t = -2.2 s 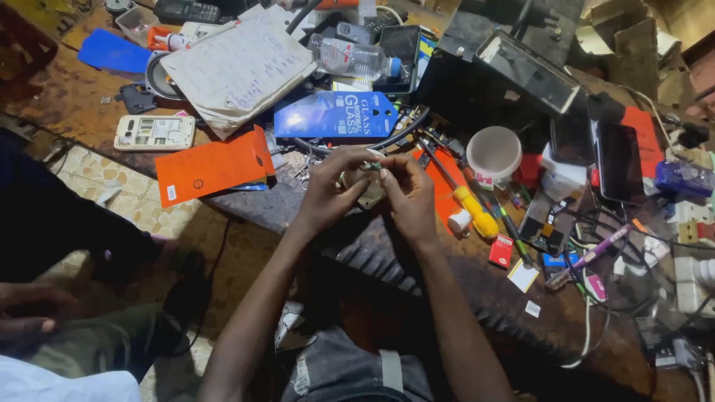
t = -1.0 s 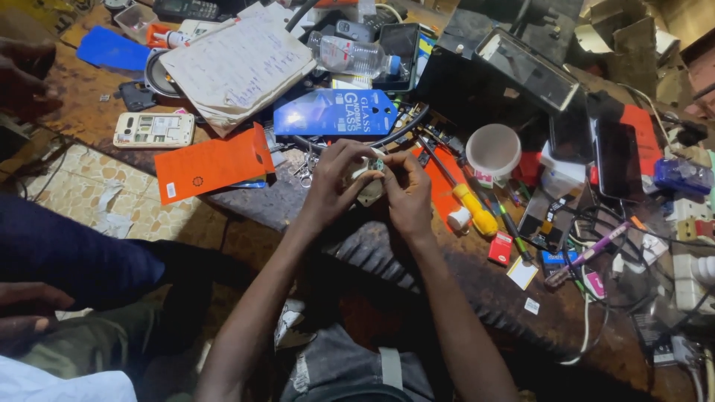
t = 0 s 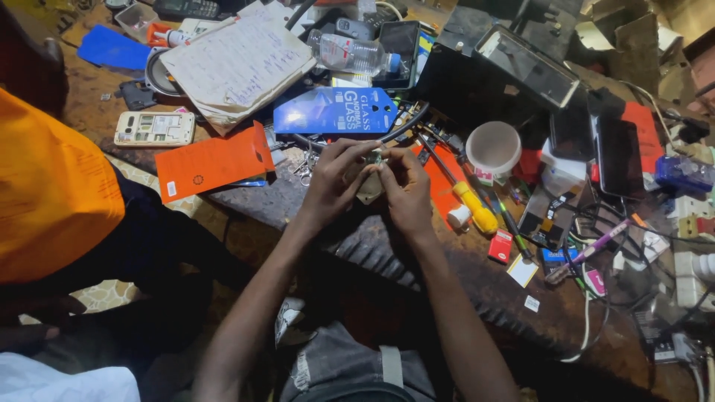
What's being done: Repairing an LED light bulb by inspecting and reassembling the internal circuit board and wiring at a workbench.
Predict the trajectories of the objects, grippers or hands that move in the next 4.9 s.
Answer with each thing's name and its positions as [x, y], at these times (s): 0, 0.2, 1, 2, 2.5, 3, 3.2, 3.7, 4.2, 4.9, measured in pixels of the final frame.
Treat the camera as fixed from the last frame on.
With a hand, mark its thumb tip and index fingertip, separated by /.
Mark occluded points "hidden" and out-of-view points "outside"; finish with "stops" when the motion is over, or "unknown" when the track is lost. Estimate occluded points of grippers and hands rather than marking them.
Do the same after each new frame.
left hand: [376, 169]/[380, 143] [377, 171]/[376, 151] [371, 159]/[373, 148] [366, 139]/[372, 148] [379, 162]/[375, 147] [373, 166]/[370, 148] [373, 168]/[372, 150] [374, 169]/[374, 149] [374, 168]/[372, 149] [369, 163]/[375, 151]

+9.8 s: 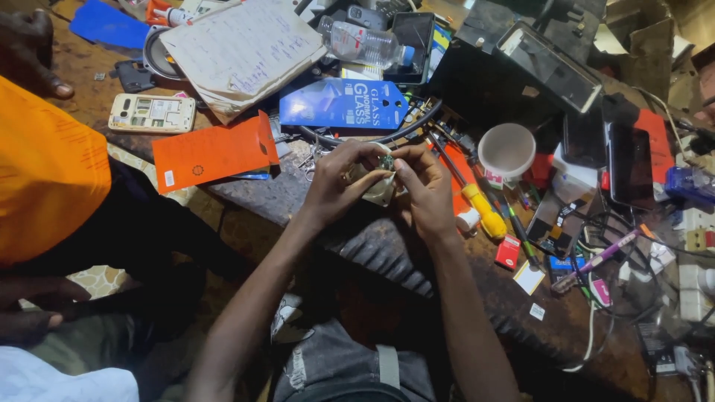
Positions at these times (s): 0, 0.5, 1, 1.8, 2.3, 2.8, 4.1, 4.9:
white LED bulb housing: [377, 178] [374, 178] [382, 176] [406, 186] [401, 180] [398, 176] [406, 181] [396, 175]
small green circuit board: [385, 162] [387, 159] [396, 173] [429, 183] [424, 183] [422, 189] [422, 187] [414, 176]
left hand: [388, 172]/[386, 152] [387, 173]/[385, 151] [384, 174]/[390, 165] [407, 187]/[413, 187] [410, 187]/[417, 181] [412, 183]/[416, 178] [414, 186]/[415, 187] [405, 177]/[408, 177]
right hand: [396, 162]/[392, 153] [389, 164]/[392, 150] [400, 176]/[400, 161] [425, 200]/[436, 187] [415, 193]/[429, 176] [418, 190]/[425, 174] [416, 195]/[428, 173] [410, 182]/[417, 161]

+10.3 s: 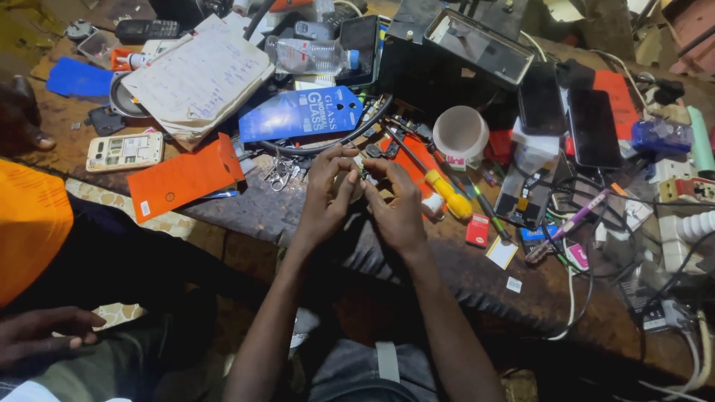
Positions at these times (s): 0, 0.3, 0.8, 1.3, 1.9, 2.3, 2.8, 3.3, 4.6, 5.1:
small green circuit board: [365, 174] [365, 174] [364, 174] [365, 172] [364, 175] [363, 176] [363, 179] [375, 176] [380, 174] [363, 184]
left hand: [355, 171]/[358, 175] [357, 173]/[358, 177] [353, 171]/[357, 176] [357, 173]/[356, 178] [355, 172]/[358, 180] [356, 174]/[358, 180] [355, 173]/[358, 179] [312, 166]/[319, 155] [337, 187]/[335, 167] [362, 195]/[353, 172]
right hand: [360, 181]/[363, 160] [360, 181]/[363, 160] [361, 180]/[362, 158] [360, 182]/[367, 160] [357, 184]/[369, 164] [370, 175]/[365, 164] [369, 179]/[366, 169] [381, 173]/[376, 163] [389, 169]/[379, 160] [373, 185]/[369, 172]

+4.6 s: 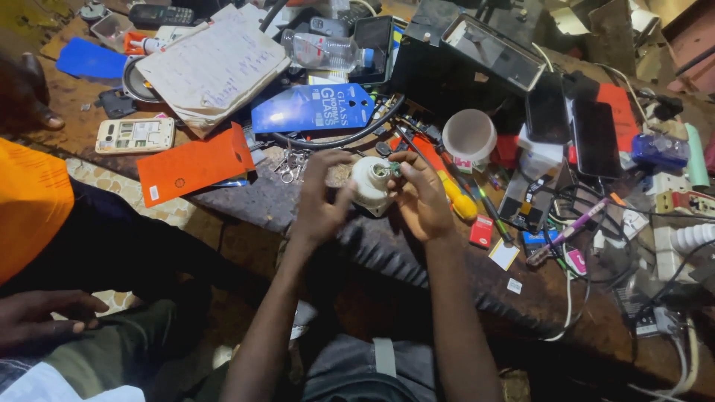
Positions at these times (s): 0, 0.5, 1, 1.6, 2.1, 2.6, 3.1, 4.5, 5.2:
small green circuit board: [394, 170] [377, 179] stops
left hand: [352, 180]/[352, 160] [378, 189]/[371, 166] [377, 192]/[376, 169] stops
right hand: [404, 165]/[393, 156] [388, 180]/[383, 167] [387, 182]/[386, 176] [386, 185]/[386, 177] [388, 181]/[382, 177] [383, 185]/[379, 184] stops

